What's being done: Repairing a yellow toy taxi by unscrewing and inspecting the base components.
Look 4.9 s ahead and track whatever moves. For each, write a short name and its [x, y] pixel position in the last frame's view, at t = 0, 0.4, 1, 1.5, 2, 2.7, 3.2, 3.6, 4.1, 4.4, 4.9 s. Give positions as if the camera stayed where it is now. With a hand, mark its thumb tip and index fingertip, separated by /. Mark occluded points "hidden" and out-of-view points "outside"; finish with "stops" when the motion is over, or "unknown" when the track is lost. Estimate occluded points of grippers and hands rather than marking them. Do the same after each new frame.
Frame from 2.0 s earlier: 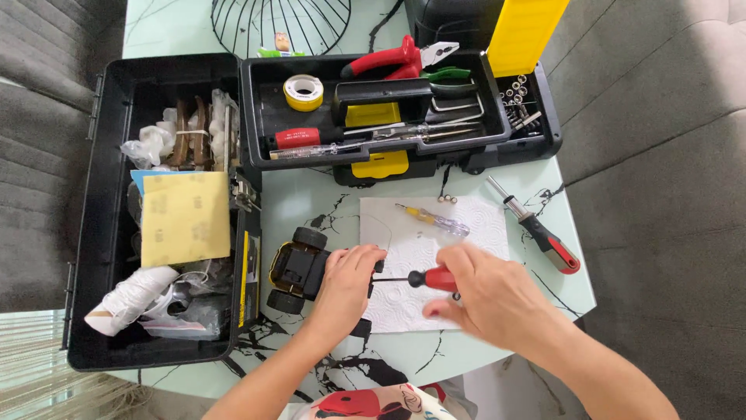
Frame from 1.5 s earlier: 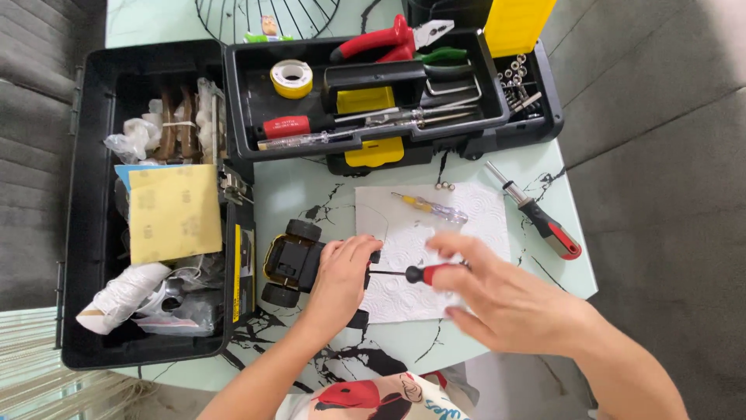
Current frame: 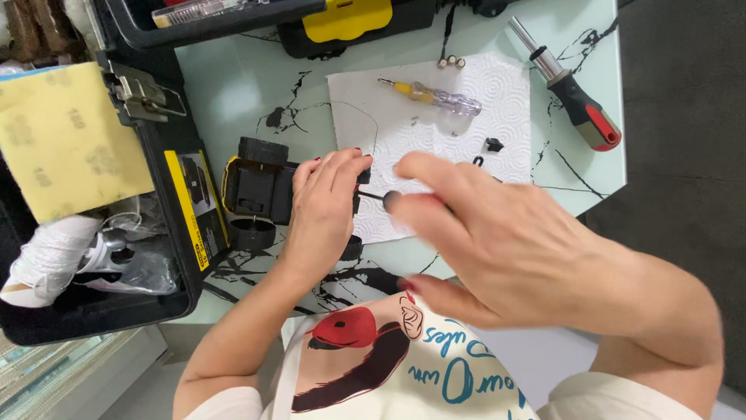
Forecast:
yellow and black toy taxi: [286, 198] [291, 196] [288, 197] [287, 197] [282, 202] [276, 210] [306, 205] stops
red-handled Phillips screwdriver: [408, 205] [414, 207] [398, 211] [405, 194] [396, 222] [549, 213] [588, 215] [557, 225] [543, 255] [530, 257] [523, 254]
tiny metal screw: [453, 133] [453, 133] [453, 133] [453, 133] [453, 133] [453, 133] [453, 133] [451, 150] [449, 171] [433, 175] [421, 182]
left hand: [347, 190]/[363, 161] [347, 192]/[367, 160] [347, 189]/[364, 160] [350, 187]/[365, 160] [340, 194]/[360, 162] [349, 198]/[360, 158] [419, 191]/[434, 154] [430, 157]/[439, 140] [426, 169]/[435, 165] [422, 182]/[429, 174] [411, 190]/[416, 181]
right hand: [414, 267]/[420, 201] [454, 239]/[413, 204] [446, 252]/[407, 221] [413, 193]/[455, 189] [442, 259]/[401, 239] [555, 239]/[585, 218] [621, 228]/[632, 221] [588, 238]/[593, 229] [569, 282]/[578, 267] [552, 280]/[563, 263] [548, 277]/[557, 258]

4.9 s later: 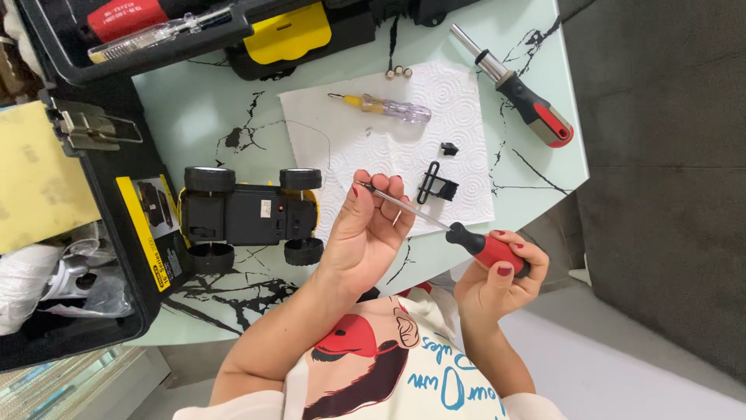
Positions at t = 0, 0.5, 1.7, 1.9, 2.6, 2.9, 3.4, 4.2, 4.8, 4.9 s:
yellow and black toy taxi: [251, 215] [251, 215] [238, 211] [235, 210] [226, 212] [221, 214] [220, 216] [221, 223] stops
red-handled Phillips screwdriver: [483, 247] [501, 251] [405, 264] [398, 264] [318, 264] [287, 265] [287, 256] [284, 255] [298, 257] [315, 248]
left hand: [357, 191]/[361, 182] [342, 257]/[346, 207] [313, 248]/[292, 199] [312, 251]/[292, 196] [269, 235]/[287, 193] [265, 236]/[273, 194] stops
right hand: [506, 269]/[518, 249] [529, 274]/[544, 256] [414, 280]/[441, 268] [405, 282]/[431, 268] [332, 292]/[321, 272] [328, 316]/[294, 286] [350, 297]/[294, 279] [333, 294]/[287, 275] [327, 302]/[280, 258] [346, 299]/[300, 289]

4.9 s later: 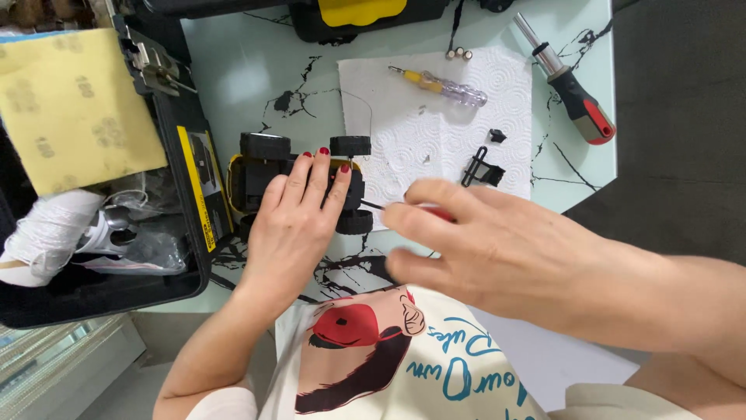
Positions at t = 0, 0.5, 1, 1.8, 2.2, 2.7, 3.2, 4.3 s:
yellow and black toy taxi: [294, 184] [294, 185] [294, 189] [303, 188] [304, 190] [321, 191] [330, 183] [347, 148]
red-handled Phillips screwdriver: [420, 213] [389, 210] [406, 220] [418, 210] [408, 213] [451, 232] [562, 220] [539, 197]
left hand: [323, 208]/[338, 165] [321, 212]/[341, 166] [321, 214]/[339, 167] [327, 212]/[343, 165] [329, 212]/[345, 166] [341, 214]/[363, 170] [346, 203]/[366, 157] [417, 114]/[422, 112]
right hand: [446, 265]/[404, 252] [410, 236]/[414, 206] [456, 254]/[404, 221] [462, 255]/[437, 234] [442, 250]/[423, 216] [450, 249]/[476, 230] [623, 211]/[604, 217] [581, 205]/[563, 205]

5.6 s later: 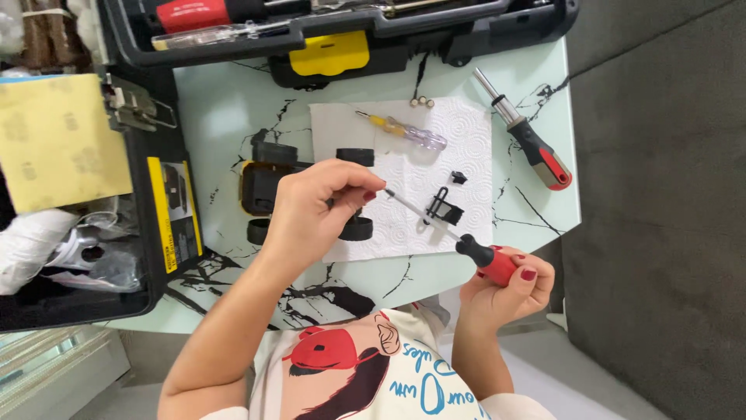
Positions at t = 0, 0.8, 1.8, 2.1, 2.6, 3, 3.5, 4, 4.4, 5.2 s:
yellow and black toy taxi: [286, 187] [286, 187] [310, 203] [303, 205] [310, 192] [292, 188] [284, 181] [287, 181] [300, 182] [289, 176]
red-handled Phillips screwdriver: [487, 259] [465, 266] [470, 252] [469, 251] [480, 295] [447, 324] [409, 317] [401, 307] [374, 301] [376, 257]
tiny metal screw: [384, 189] [334, 209] [375, 182] [379, 179] [354, 223] [334, 259] [314, 243] [313, 242] hidden hidden
left hand: [362, 193]/[374, 180] [328, 213]/[338, 188] [283, 202]/[271, 162] [281, 244]/[250, 192] [295, 246]/[275, 190] [283, 247]/[270, 184] [282, 240]/[270, 180] [287, 240]/[273, 179] [301, 241]/[269, 178] [295, 224]/[242, 172]
right hand: [531, 268]/[519, 264] [505, 276]/[501, 275] [476, 263]/[498, 251] [477, 265]/[499, 251] [486, 303]/[517, 297] [442, 329]/[481, 322] [404, 329]/[427, 327] [395, 320]/[414, 314] [379, 317]/[390, 310] [400, 275]/[398, 258]

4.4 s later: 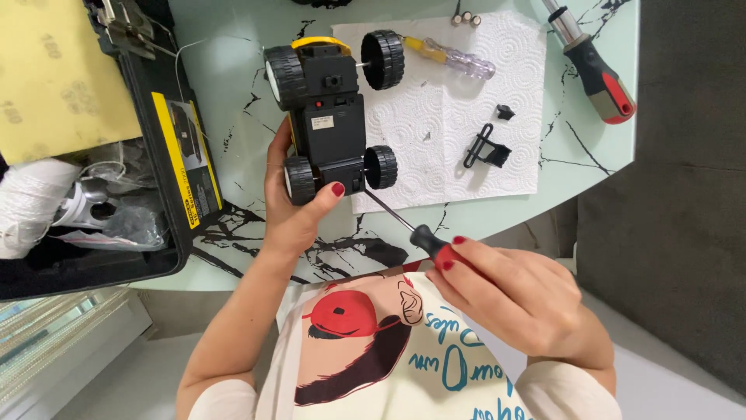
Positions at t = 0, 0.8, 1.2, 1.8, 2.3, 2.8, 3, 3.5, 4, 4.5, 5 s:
yellow and black toy taxi: [330, 120] [316, 114] [316, 108] [318, 106] [325, 110] [321, 107] [323, 109] [319, 107] stops
red-handled Phillips screwdriver: [436, 247] [426, 202] [424, 204] [423, 209] [417, 208] [423, 213] [421, 212] [425, 206] [420, 211] [425, 202] [422, 200]
left hand: [339, 186]/[294, 116] [326, 169]/[264, 107] [325, 163]/[263, 102] [329, 161]/[264, 102] [339, 167]/[270, 97] [338, 164]/[266, 100] stops
right hand: [440, 265]/[458, 256] [451, 222]/[453, 202] [453, 210]/[455, 191] [429, 206]/[446, 185] [434, 220]/[437, 195] [445, 248]/[441, 213] [445, 217]/[441, 207] [433, 215]/[454, 185] [428, 228]/[432, 206] [445, 247]/[444, 201] [428, 240]/[458, 175]

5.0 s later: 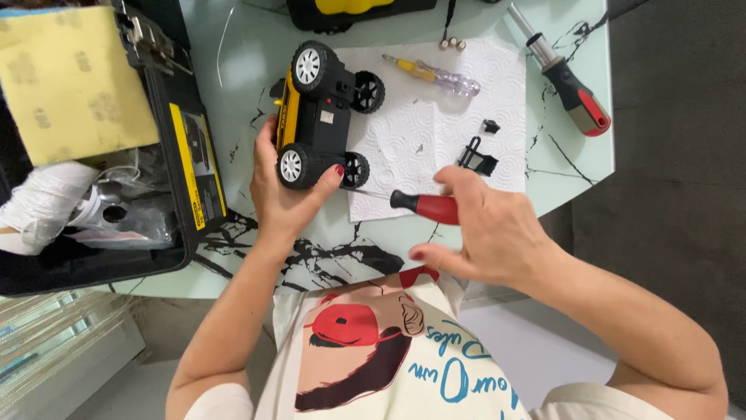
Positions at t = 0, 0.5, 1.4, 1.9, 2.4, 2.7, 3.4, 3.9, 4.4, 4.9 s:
yellow and black toy taxi: [321, 120] [322, 127] [294, 121] [303, 119] [309, 116] [315, 113] [301, 99] [297, 100] [333, 121] [338, 124]
red-handled Phillips screwdriver: [417, 204] [409, 206] [394, 248] [420, 220] [411, 219] [428, 207] [512, 222] [488, 214] [511, 223] [521, 209]
left hand: [338, 171]/[270, 118] [339, 175]/[274, 123] [318, 181]/[267, 116] [335, 177]/[250, 118] [338, 175]/[261, 110] [347, 170]/[254, 117] [308, 160]/[311, 121] [326, 174]/[291, 113] [362, 178]/[298, 116] [367, 185]/[264, 120]
right hand: [424, 242]/[449, 180] [440, 204]/[425, 194] [430, 267]/[396, 259] [432, 246]/[469, 242] [435, 240]/[425, 224] [439, 209]/[450, 202] [534, 205]/[506, 224] [479, 225]/[494, 207] [502, 229]/[520, 210] [508, 214]/[530, 196]

